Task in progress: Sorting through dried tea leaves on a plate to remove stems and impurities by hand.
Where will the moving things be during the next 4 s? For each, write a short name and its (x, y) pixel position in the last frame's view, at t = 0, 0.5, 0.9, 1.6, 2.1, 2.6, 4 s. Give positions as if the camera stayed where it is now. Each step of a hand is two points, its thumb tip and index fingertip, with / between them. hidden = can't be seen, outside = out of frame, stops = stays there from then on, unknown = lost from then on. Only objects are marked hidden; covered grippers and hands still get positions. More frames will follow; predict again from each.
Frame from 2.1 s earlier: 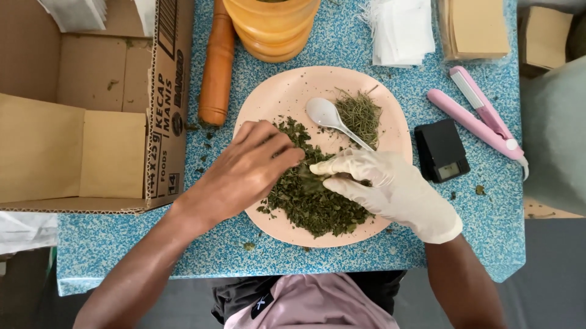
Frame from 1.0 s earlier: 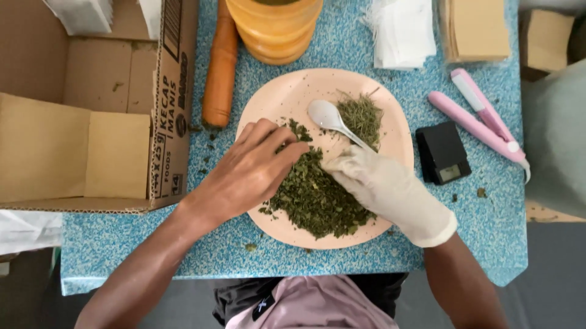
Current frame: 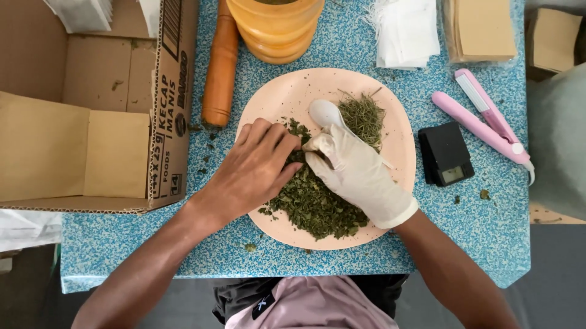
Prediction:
left hand: (295, 167)/(296, 151) (291, 153)/(296, 147) (294, 158)/(297, 154) (301, 163)/(304, 163) (302, 159)/(300, 149) (299, 162)/(302, 160) (305, 186)/(313, 187)
right hand: (307, 158)/(312, 154) (348, 135)/(345, 130) (379, 116)/(384, 109) (316, 163)/(320, 158) (339, 147)/(340, 141) (345, 149)/(338, 146) (333, 201)/(341, 189)

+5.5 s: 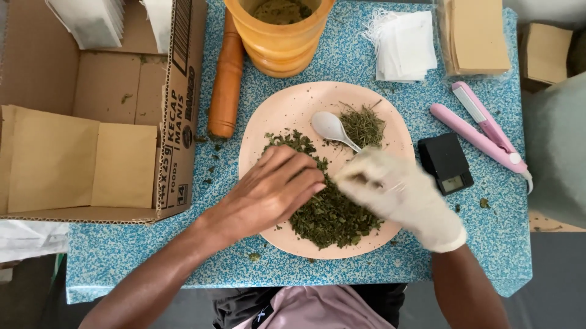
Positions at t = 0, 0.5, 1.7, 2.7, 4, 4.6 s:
left hand: (313, 189)/(319, 184) (308, 197)/(318, 195) (302, 178)/(318, 176) (312, 180)/(310, 179) (308, 186)/(312, 183) (302, 188)/(310, 190)
right hand: (338, 184)/(338, 181) (356, 147)/(365, 149) (325, 184)/(327, 180) (325, 177)/(327, 172) (323, 179)/(323, 173) (358, 154)/(362, 152)

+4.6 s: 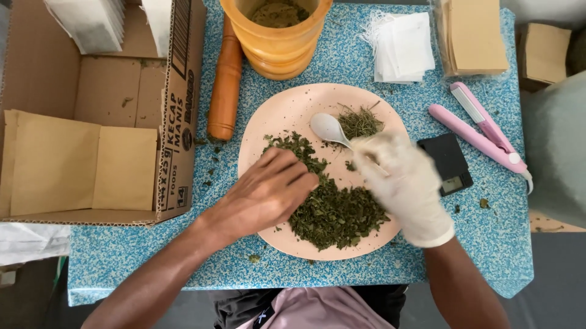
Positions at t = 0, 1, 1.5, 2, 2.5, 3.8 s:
left hand: (301, 189)/(309, 192) (316, 190)/(289, 195) (313, 188)/(314, 182) (311, 192)/(315, 192) (309, 190)/(312, 193) (307, 185)/(312, 185)
right hand: (356, 155)/(360, 153) (329, 185)/(340, 179) (334, 180)/(342, 178) (331, 186)/(339, 180) (330, 184)/(328, 170) (365, 196)/(367, 186)

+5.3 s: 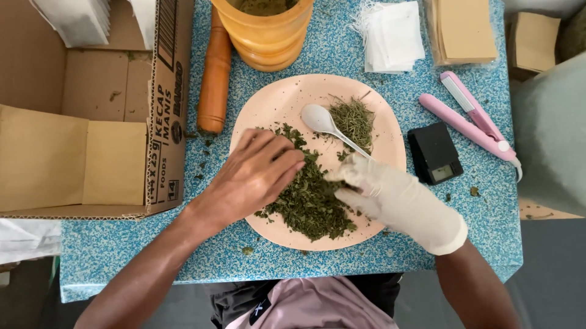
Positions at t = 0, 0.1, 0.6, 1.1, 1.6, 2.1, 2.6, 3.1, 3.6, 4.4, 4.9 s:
left hand: (293, 169)/(302, 167) (290, 163)/(299, 159) (304, 193)/(317, 187) (304, 190)/(312, 186) (307, 193)/(319, 191) (304, 190)/(314, 191) (291, 165)/(300, 164) (296, 178)/(295, 173) (296, 176)/(297, 180) (300, 173)/(298, 173) (301, 172)/(304, 172)
right hand: (336, 194)/(334, 177) (333, 183)/(325, 174) (345, 193)/(332, 183) (346, 201)/(342, 190) (329, 190)/(333, 180) (329, 186)/(331, 173) (347, 161)/(341, 154) (362, 140)/(360, 131) (325, 162)/(316, 155) (307, 170)/(312, 163) (314, 169)/(312, 162)

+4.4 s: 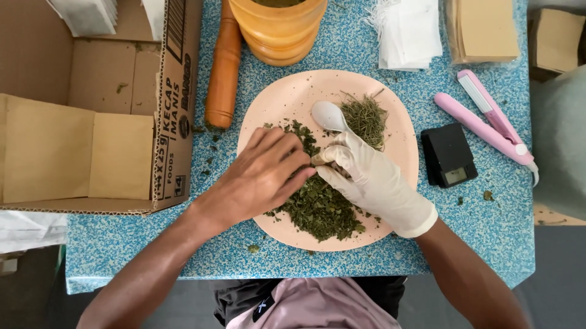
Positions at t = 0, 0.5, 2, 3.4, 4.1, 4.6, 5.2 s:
right hand: (315, 168)/(320, 161) (322, 168)/(320, 160) (355, 184)/(347, 176) (337, 186)/(332, 167) (380, 131)/(390, 128) (338, 181)/(335, 173) (335, 170)/(331, 168)

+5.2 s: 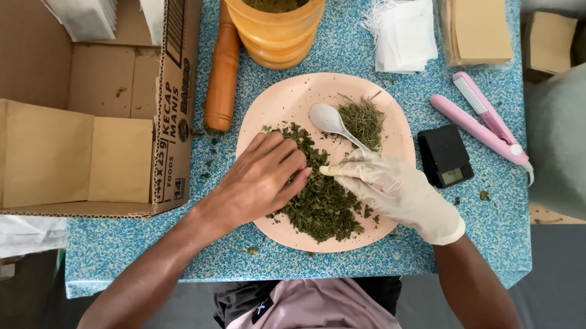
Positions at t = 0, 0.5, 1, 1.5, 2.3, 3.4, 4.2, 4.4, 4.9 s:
pile of dried green tea leaves: (320, 196) (317, 194) (318, 193) (312, 190) (300, 193) (303, 195) (307, 199) (309, 200) (307, 190)
left hand: (303, 171)/(299, 177) (301, 168)/(299, 174) (299, 165)/(297, 169) (286, 146)/(288, 138) (275, 136)/(278, 135) (277, 135)/(282, 130) (299, 164)/(300, 167) (299, 167)/(304, 165) (285, 148)/(282, 146)
right hand: (334, 172)/(330, 170) (348, 190)/(352, 186) (352, 164)/(356, 152) (352, 166)/(346, 153) (318, 188)/(315, 175) (296, 143)/(306, 141) (308, 168)/(312, 158) (318, 170)/(314, 167) (378, 121)/(395, 119)

